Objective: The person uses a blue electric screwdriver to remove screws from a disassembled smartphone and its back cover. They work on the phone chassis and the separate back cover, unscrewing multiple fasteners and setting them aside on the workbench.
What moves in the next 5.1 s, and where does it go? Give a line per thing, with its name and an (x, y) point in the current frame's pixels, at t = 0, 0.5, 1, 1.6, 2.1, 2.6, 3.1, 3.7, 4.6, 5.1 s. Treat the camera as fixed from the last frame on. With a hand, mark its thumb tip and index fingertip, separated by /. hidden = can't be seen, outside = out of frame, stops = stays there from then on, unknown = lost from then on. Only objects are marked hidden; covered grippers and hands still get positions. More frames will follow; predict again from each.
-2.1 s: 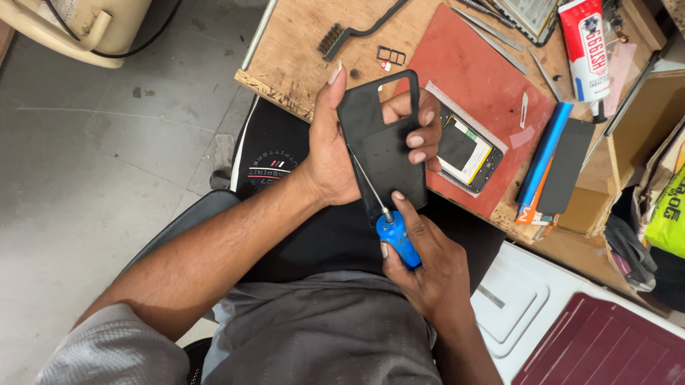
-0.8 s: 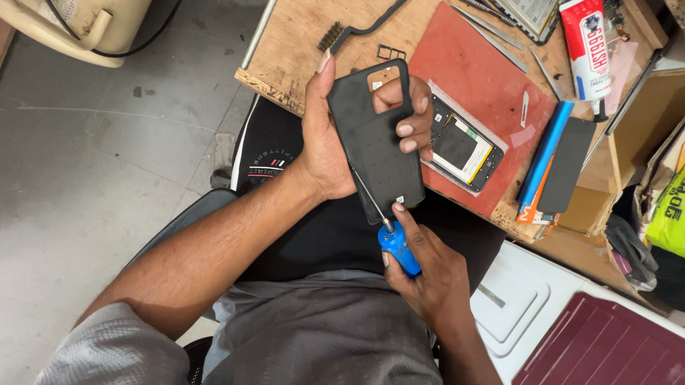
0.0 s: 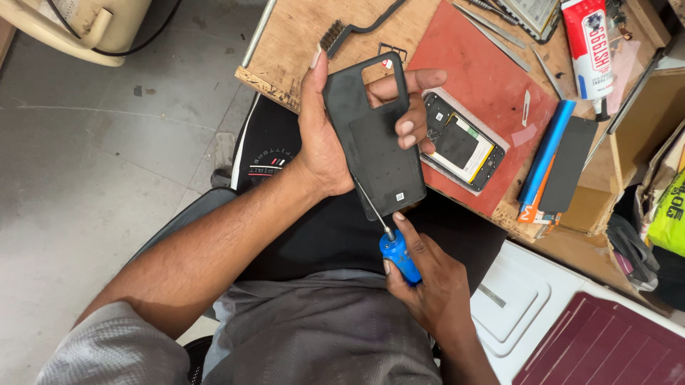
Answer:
black phone back cover: (375, 137) (374, 134) (374, 131) (375, 131) (375, 124) (373, 125) (370, 123) (367, 121) (393, 164) (400, 194)
blue electric screwdriver: (400, 257) (400, 258) (401, 260) (406, 261) (391, 279) (419, 271) (425, 268) (437, 259) (479, 229) (483, 210)
long metal screwdriver bit: (372, 206) (373, 209) (376, 212) (380, 217) (351, 234) (394, 222) (401, 217) (387, 212) (460, 191) (485, 170)
left hand: (311, 53)/(440, 85) (306, 51)/(436, 84) (302, 48)/(433, 81) (304, 47)/(436, 75) (303, 42)/(426, 62) (309, 39)/(429, 66) (305, 42)/(423, 64) (299, 35)/(419, 55) (430, 134)/(453, 128) (434, 161)/(456, 144)
right hand: (388, 261)/(400, 211) (388, 263)/(399, 212) (390, 264)/(401, 215) (391, 265)/(405, 216) (381, 284)/(384, 239) (408, 273)/(418, 228) (414, 269)/(431, 224) (428, 257)/(434, 219) (452, 213)/(460, 207) (479, 186)/(496, 162)

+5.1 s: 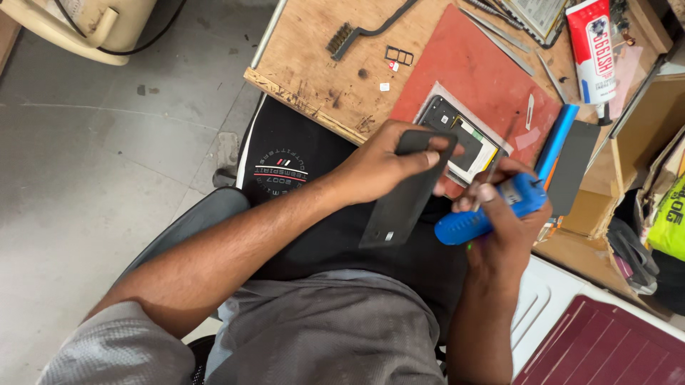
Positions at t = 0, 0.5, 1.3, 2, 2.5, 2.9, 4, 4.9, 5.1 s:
black phone back cover: (405, 195) (372, 245) (357, 245) (355, 246) (359, 248) (371, 262) (392, 252) (393, 264) (393, 266)
blue electric screwdriver: (488, 213) (495, 198) (473, 207) (475, 206) (441, 225) (361, 241) (374, 235) (378, 244) (379, 248)
long metal screwdriver bit: (490, 173) (521, 159) (608, 168) (607, 179) (551, 177) (453, 224) (453, 167) stops
small scalpel blade: (530, 111) (530, 111) (530, 111) (530, 111) (530, 111) (530, 111) (529, 107) (465, 159) (468, 152)
left hand: (440, 163)/(462, 146) (438, 239)/(441, 208) (439, 248)/(424, 217) (441, 246)/(426, 217) (439, 261)/(432, 236) (445, 247)/(415, 249) (444, 179)/(425, 199) (453, 187)/(427, 204) (452, 183)/(429, 202)
right hand: (485, 189)/(502, 165) (512, 174)/(526, 157) (574, 172)/(624, 144) (567, 182)/(595, 161) (513, 190)/(536, 184) (441, 233)/(446, 221) (534, 121)/(539, 123) (473, 166)/(470, 160) (483, 164)/(480, 160)

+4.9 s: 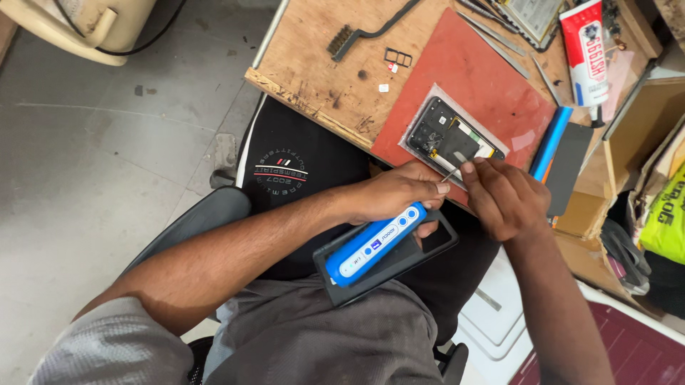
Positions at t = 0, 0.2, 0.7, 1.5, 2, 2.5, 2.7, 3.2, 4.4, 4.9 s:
black phone back cover: (392, 263) (392, 265) (397, 262) (398, 269) (393, 270) (360, 278) (358, 288) (371, 283) (368, 278) (362, 279)
blue electric screwdriver: (377, 244) (378, 247) (379, 243) (378, 252) (376, 253) (357, 252) (358, 262) (363, 261) (363, 253) (359, 254)
long metal screwdriver bit: (454, 172) (451, 170) (456, 173) (461, 178) (474, 176) (461, 229) (467, 244) (475, 220) (466, 218) (459, 225)
small scalpel blade: (461, 157) (465, 151) hidden hidden (497, 100) (501, 108) stops
left hand: (450, 186)/(425, 204) (450, 182)/(426, 201) (455, 182)/(429, 201) (456, 189)/(437, 206) (458, 197)/(425, 214) (454, 240)/(412, 238) (454, 257)/(413, 253) (460, 233)/(421, 234) (455, 228)/(415, 235) (452, 233)/(412, 236)
right hand: (470, 165)/(466, 159) (479, 164)/(476, 160) (471, 177)/(475, 164) (480, 167)/(471, 165) (515, 109)/(509, 97) (486, 229)/(482, 224) (502, 245)/(500, 242) (593, 190)/(584, 187) (502, 212)/(488, 202) (474, 224)/(469, 215)

